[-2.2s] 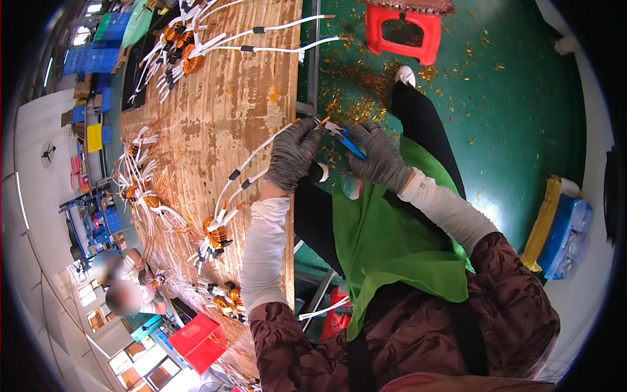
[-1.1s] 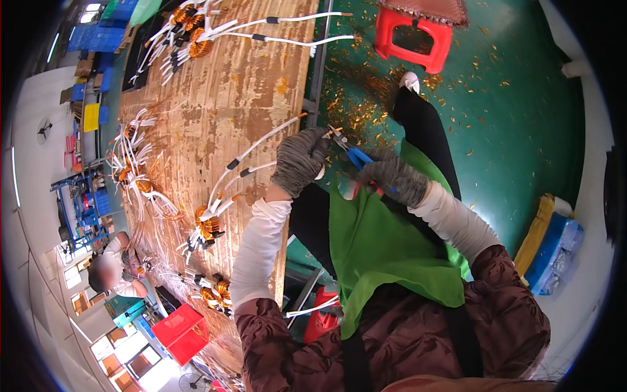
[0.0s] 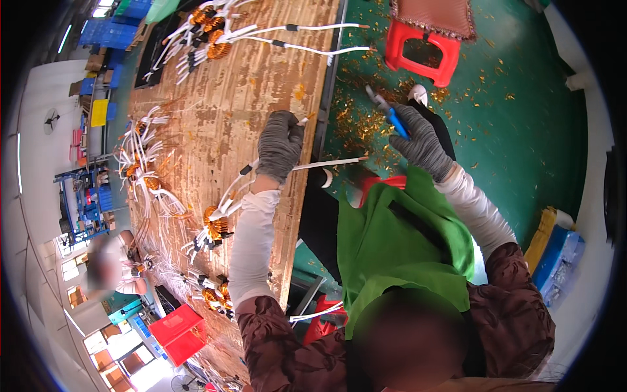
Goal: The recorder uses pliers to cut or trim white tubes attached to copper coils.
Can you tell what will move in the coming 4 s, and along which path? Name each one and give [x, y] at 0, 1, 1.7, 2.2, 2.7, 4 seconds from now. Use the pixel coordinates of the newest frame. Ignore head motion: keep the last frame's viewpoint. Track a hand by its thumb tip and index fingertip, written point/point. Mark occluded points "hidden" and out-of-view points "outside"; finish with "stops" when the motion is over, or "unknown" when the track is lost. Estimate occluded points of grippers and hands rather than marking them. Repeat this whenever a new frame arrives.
blue-handled pliers: [392, 116] [313, 133] [335, 134] [349, 143] [425, 110] [417, 98]
copper coil with white tubes: [217, 221] [205, 236] [207, 229] [213, 221] [210, 224] [220, 212]
left hand: [297, 124]/[295, 121] [274, 129]/[278, 123] [301, 128]/[304, 122] [337, 137]/[325, 135] [347, 131]/[345, 125] [229, 199]/[224, 193]
right hand: [397, 138]/[392, 106] [328, 161]/[308, 131] [346, 158]/[330, 137] [356, 164]/[347, 143] [421, 124]/[414, 108] [432, 118]/[415, 86]

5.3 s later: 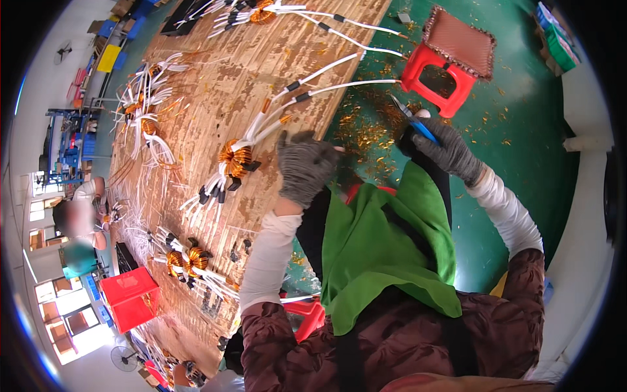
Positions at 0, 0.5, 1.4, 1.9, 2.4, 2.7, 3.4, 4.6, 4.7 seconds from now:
blue-handled pliers: [417, 124] [368, 153] [332, 114] [327, 111] [316, 124] [332, 131] [342, 126] [338, 114] [337, 112]
copper coil with white tubes: [235, 157] [227, 158] [243, 148] [244, 147] [252, 148] [255, 147] [251, 147] stops
left hand: [331, 150]/[328, 145] [261, 125]/[263, 115] [294, 116]/[298, 114] [296, 120]/[299, 112] [293, 109]/[289, 97] [320, 120]/[303, 109] [301, 116]/[303, 110] stops
right hand: [418, 147]/[413, 122] [370, 170]/[367, 146] [342, 122]/[331, 95] [338, 116]/[316, 94] [317, 132]/[312, 135] [338, 148]/[332, 144] [351, 144]/[345, 108] [350, 125]/[336, 93] [351, 119]/[331, 90]

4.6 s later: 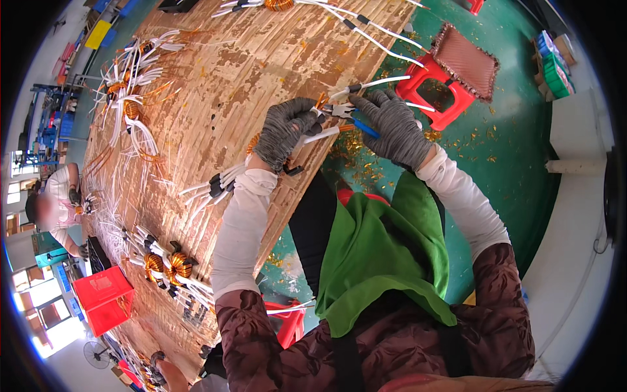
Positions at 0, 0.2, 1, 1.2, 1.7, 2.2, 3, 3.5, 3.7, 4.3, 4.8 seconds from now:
blue-handled pliers: [356, 121] [355, 118] [334, 140] [345, 137] [401, 125] [354, 131] [351, 141] [409, 127] [366, 138] [352, 120] [389, 183]
left hand: [319, 112]/[323, 109] [318, 112]/[322, 109] [314, 109]/[316, 107] [329, 117]/[322, 109] [352, 130]/[324, 117] [317, 126]/[322, 112] [339, 127]/[329, 120] [345, 138]/[330, 121] [317, 123]/[317, 113] [317, 122]/[316, 120] [321, 136]/[330, 125]
right hand: [367, 134]/[358, 98] [368, 128]/[353, 94] [339, 138]/[329, 140] [345, 149]/[339, 148] [394, 131]/[389, 118] [357, 150]/[360, 112] [350, 153]/[342, 148] [404, 136]/[397, 120] [364, 149]/[350, 131] [347, 138]/[346, 108] [385, 192]/[379, 172]

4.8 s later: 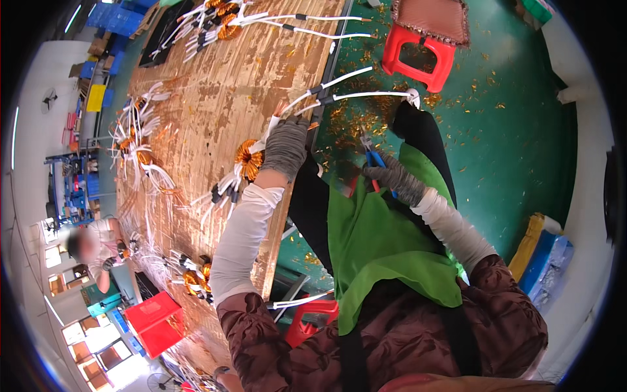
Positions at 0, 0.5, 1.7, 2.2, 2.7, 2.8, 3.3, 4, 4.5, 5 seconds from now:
blue-handled pliers: [373, 159] [326, 132] [316, 140] [322, 144] [317, 153] [320, 150] [359, 127] [326, 136] [318, 134] [319, 143]
left hand: [299, 135]/[305, 122] [286, 118]/[290, 108] [294, 118]/[296, 103] [296, 126]/[297, 116] [310, 139]/[302, 126] [314, 139]/[304, 127] [308, 134]/[304, 122] [297, 126]/[295, 107] [295, 122]/[291, 108] [300, 126]/[295, 114]
right hand: [370, 168]/[363, 151] [334, 143]/[330, 119] [318, 148]/[314, 131] [320, 163]/[317, 147] [320, 159]/[310, 156] [324, 160]/[316, 157] [356, 140]/[354, 125] [329, 153]/[330, 128] [325, 147]/[325, 123] [321, 154]/[310, 153]

